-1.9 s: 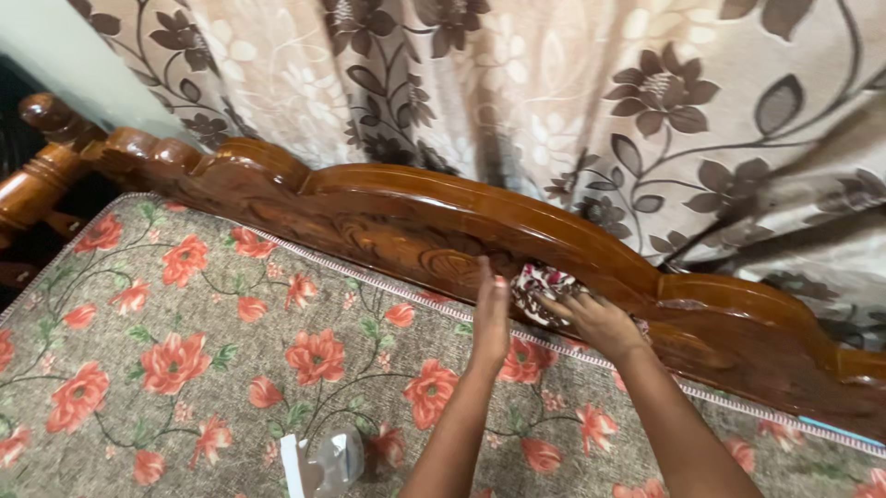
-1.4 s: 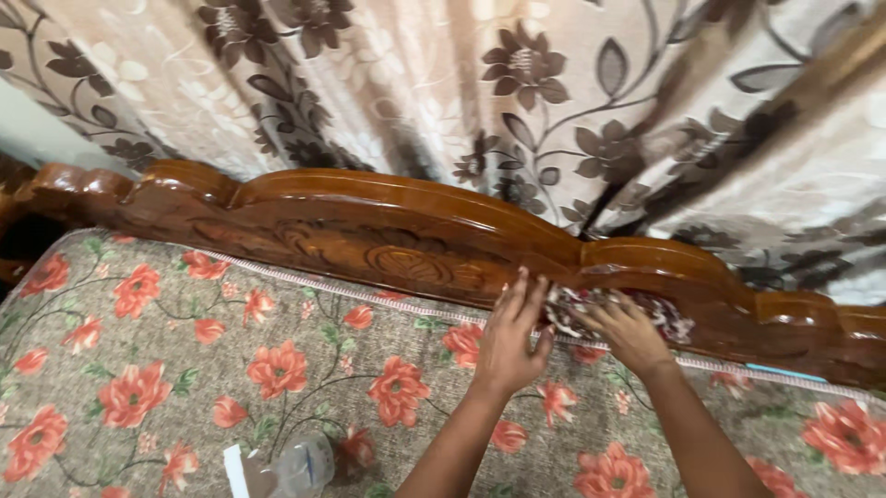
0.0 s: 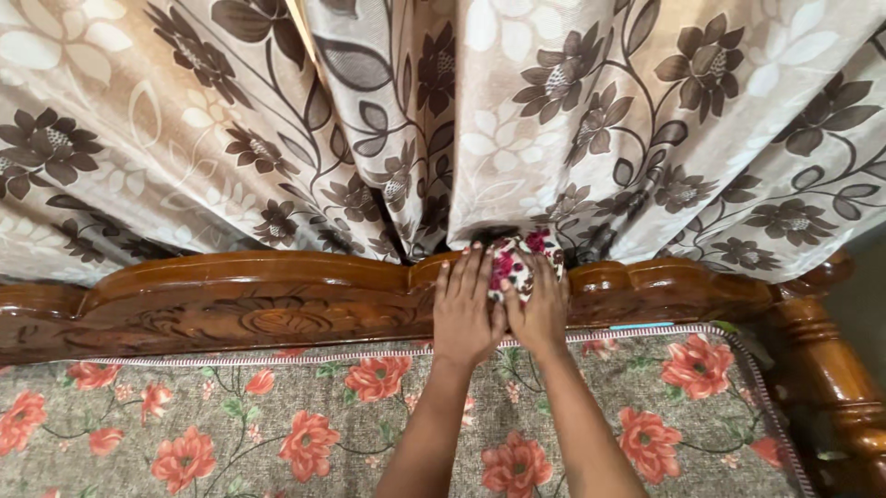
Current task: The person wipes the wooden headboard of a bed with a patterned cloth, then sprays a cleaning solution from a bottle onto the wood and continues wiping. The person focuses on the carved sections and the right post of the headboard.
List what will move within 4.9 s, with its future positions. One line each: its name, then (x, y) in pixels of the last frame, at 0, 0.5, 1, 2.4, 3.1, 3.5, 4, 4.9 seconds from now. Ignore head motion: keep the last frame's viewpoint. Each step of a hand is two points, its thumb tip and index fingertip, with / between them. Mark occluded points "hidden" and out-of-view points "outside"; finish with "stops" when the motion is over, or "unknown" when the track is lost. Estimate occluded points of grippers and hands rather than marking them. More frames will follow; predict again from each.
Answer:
white, brown and pink patterned cloth: (523, 263) (554, 266) (594, 324) (668, 293) (697, 301) (677, 289) (688, 309) (695, 301)
left hand: (496, 301)/(483, 252) (503, 310)/(483, 251) (499, 311)/(487, 250) (591, 331)/(612, 268) (602, 336)/(610, 260) (621, 346)/(613, 260) (627, 343)/(619, 264) (608, 327)/(619, 254)
right hand: (506, 283)/(526, 255) (543, 279)/(563, 259) (596, 332)/(612, 318) (632, 316)/(644, 278) (698, 298)/(719, 283) (657, 295)/(676, 274) (695, 298)/(714, 284) (692, 299)/(715, 287)

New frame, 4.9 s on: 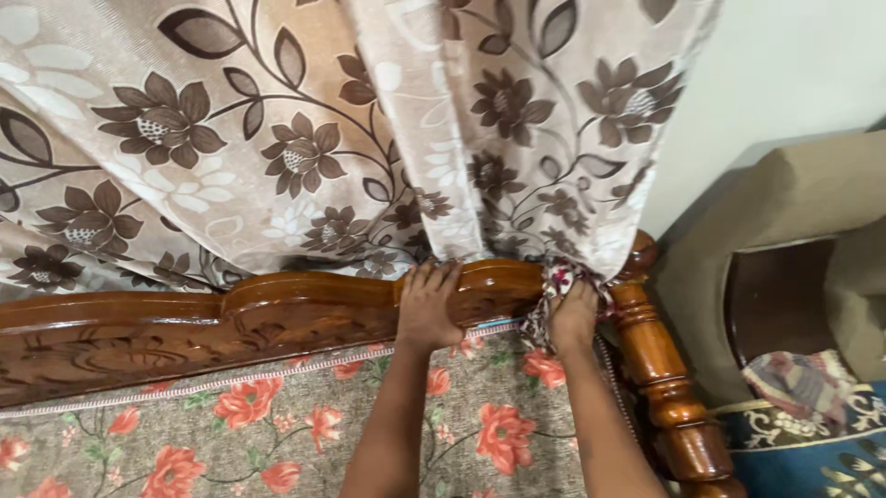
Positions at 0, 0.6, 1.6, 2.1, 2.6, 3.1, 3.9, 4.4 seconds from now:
white, brown and pink patterned cloth: (559, 296) (658, 324) (636, 335) (614, 305) (633, 324) (634, 288) (641, 300) (622, 279)
beige and brown floral curtain: (305, 138) (373, 132) (349, 144) (336, 152) stops
left hand: (457, 329)/(457, 258) (598, 303)/(629, 266) (546, 300)/(547, 269) (543, 302)/(544, 269) (547, 299)/(550, 266) (545, 296)/(546, 269) (548, 298)/(546, 266) (544, 303)/(545, 271)
right hand: (557, 295)/(576, 281) (625, 335)/(667, 310) (634, 335)/(641, 298) (596, 303)/(589, 269) (619, 340)/(612, 295) (617, 280)/(680, 258) (617, 305)/(670, 273) (606, 250)/(618, 226)

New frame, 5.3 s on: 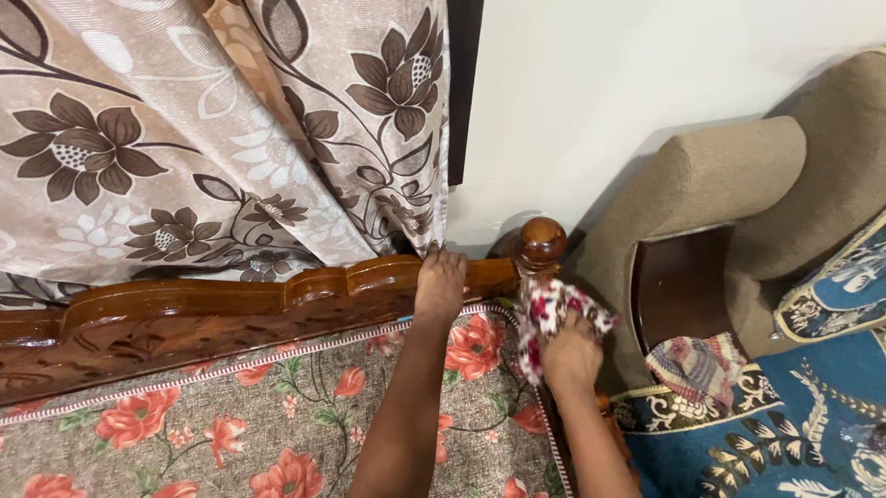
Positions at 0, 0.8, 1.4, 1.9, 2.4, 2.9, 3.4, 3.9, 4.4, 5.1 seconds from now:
white, brown and pink patterned cloth: (556, 318) (535, 315) (531, 301) (554, 362) (543, 306) (538, 314) (544, 336) (538, 313) (537, 334) (536, 326)
beige and brown floral curtain: (221, 138) (219, 136) (241, 148) stops
left hand: (457, 283)/(459, 252) (450, 281)/(453, 250) (526, 330)/(507, 313) (553, 363)/(530, 352) (539, 309)/(523, 314) (529, 297)/(534, 315) (496, 345)/(511, 350) (551, 300)/(530, 303) (557, 334)/(510, 330) (557, 313)/(495, 303)
right hand: (540, 335)/(574, 319) (514, 305)/(554, 283) (544, 310)/(540, 293) (553, 363)/(584, 335) (538, 312)/(552, 288) (533, 307)/(557, 285) (520, 355)/(520, 321) (534, 310)/(558, 283) (550, 336)/(561, 321) (533, 333)/(552, 306)

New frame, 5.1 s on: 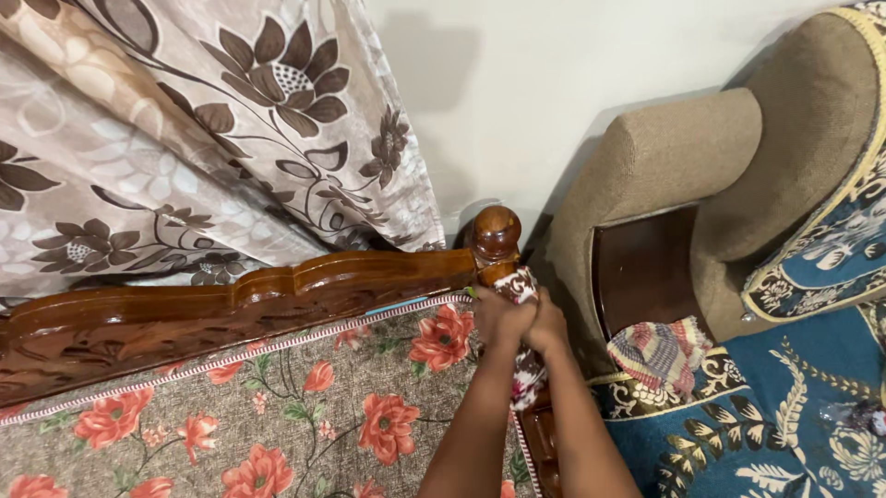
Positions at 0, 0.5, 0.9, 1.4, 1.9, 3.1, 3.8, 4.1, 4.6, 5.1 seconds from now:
white, brown and pink patterned cloth: (518, 311) (522, 338) (541, 373) (544, 365) (529, 366) (551, 391) (519, 399) (522, 367) (525, 382) (515, 381)
left hand: (536, 299)/(473, 290) (545, 348)/(472, 321) (559, 392)/(483, 362) (552, 383)/(486, 355) (534, 376)/(482, 355) (586, 413)/(497, 376) (519, 421)/(460, 421) (544, 367)/(483, 350) (513, 368)/(496, 352) (505, 372)/(478, 358)
right hand: (517, 318)/(536, 289) (531, 351)/(551, 326) (540, 401)/(572, 362) (544, 392)/(570, 360) (551, 395)/(552, 375) (542, 425)/(561, 384) (531, 438)/(537, 388) (531, 365)/(554, 356) (520, 387)/(552, 366) (520, 402)/(547, 358)

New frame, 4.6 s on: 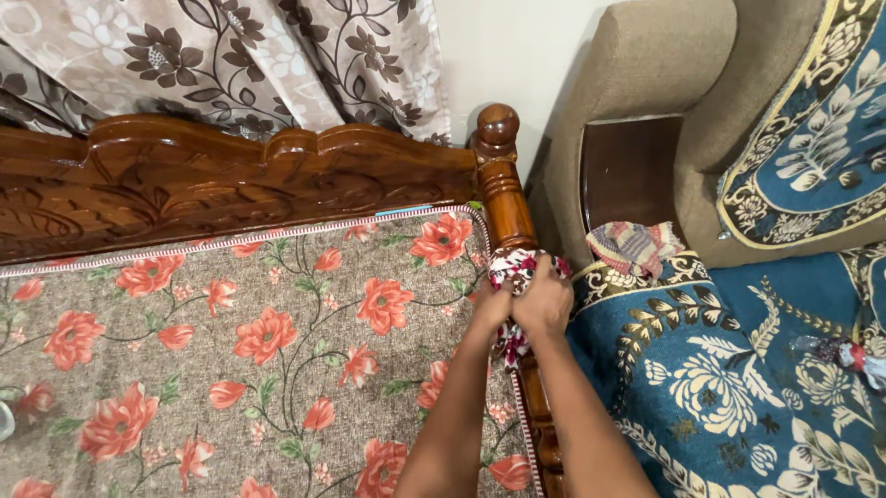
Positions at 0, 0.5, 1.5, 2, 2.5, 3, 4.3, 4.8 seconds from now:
white, brown and pink patterned cloth: (515, 288) (505, 279) (496, 264) (519, 283) (532, 301) (524, 302) (512, 315) (496, 386)
left hand: (507, 280)/(494, 271) (497, 270)/(475, 266) (499, 261)/(460, 251) (538, 299)/(481, 273) (555, 292)/(494, 273) (549, 322)/(486, 298) (517, 325)/(477, 309) (474, 364)/(460, 353)
right hand: (508, 279)/(540, 263) (506, 292)/(536, 253) (504, 261)/(501, 236) (517, 308)/(552, 278) (522, 309)/(539, 280) (526, 337)/(557, 319) (523, 332)/(546, 321) (501, 419)/(524, 354)

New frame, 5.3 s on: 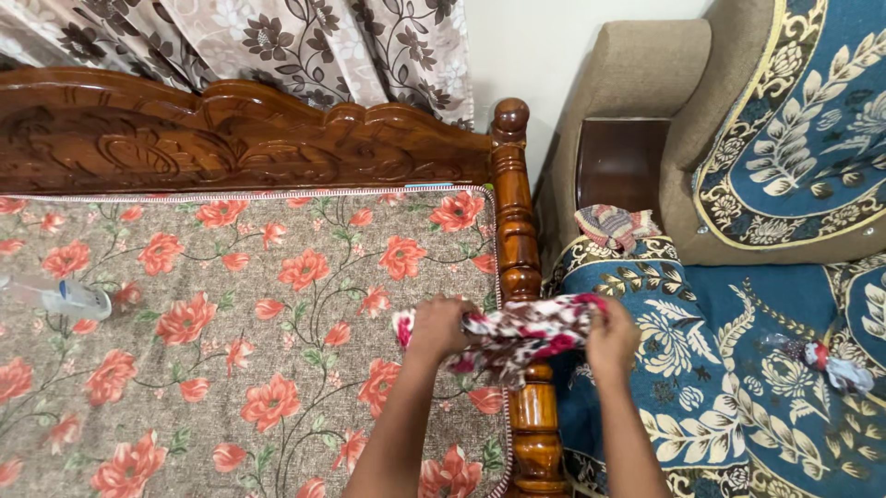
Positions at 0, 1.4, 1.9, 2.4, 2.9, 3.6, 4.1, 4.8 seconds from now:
white, brown and pink patterned cloth: (509, 332) (522, 320) (508, 314) (519, 317) (500, 305) (498, 301) (521, 337) (516, 299)
left hand: (488, 341)/(479, 314) (510, 324)/(520, 332) (526, 277)/(488, 275) (524, 280)/(486, 288) (528, 255)/(489, 256) (544, 298)/(500, 267) (509, 317)/(497, 304) (518, 270)/(525, 258)
right hand: (591, 308)/(595, 294) (506, 324)/(545, 282) (521, 280)/(549, 271) (520, 282)/(554, 266) (518, 257)/(546, 234) (520, 287)/(543, 252) (556, 320)/(554, 304) (551, 270)/(538, 258)

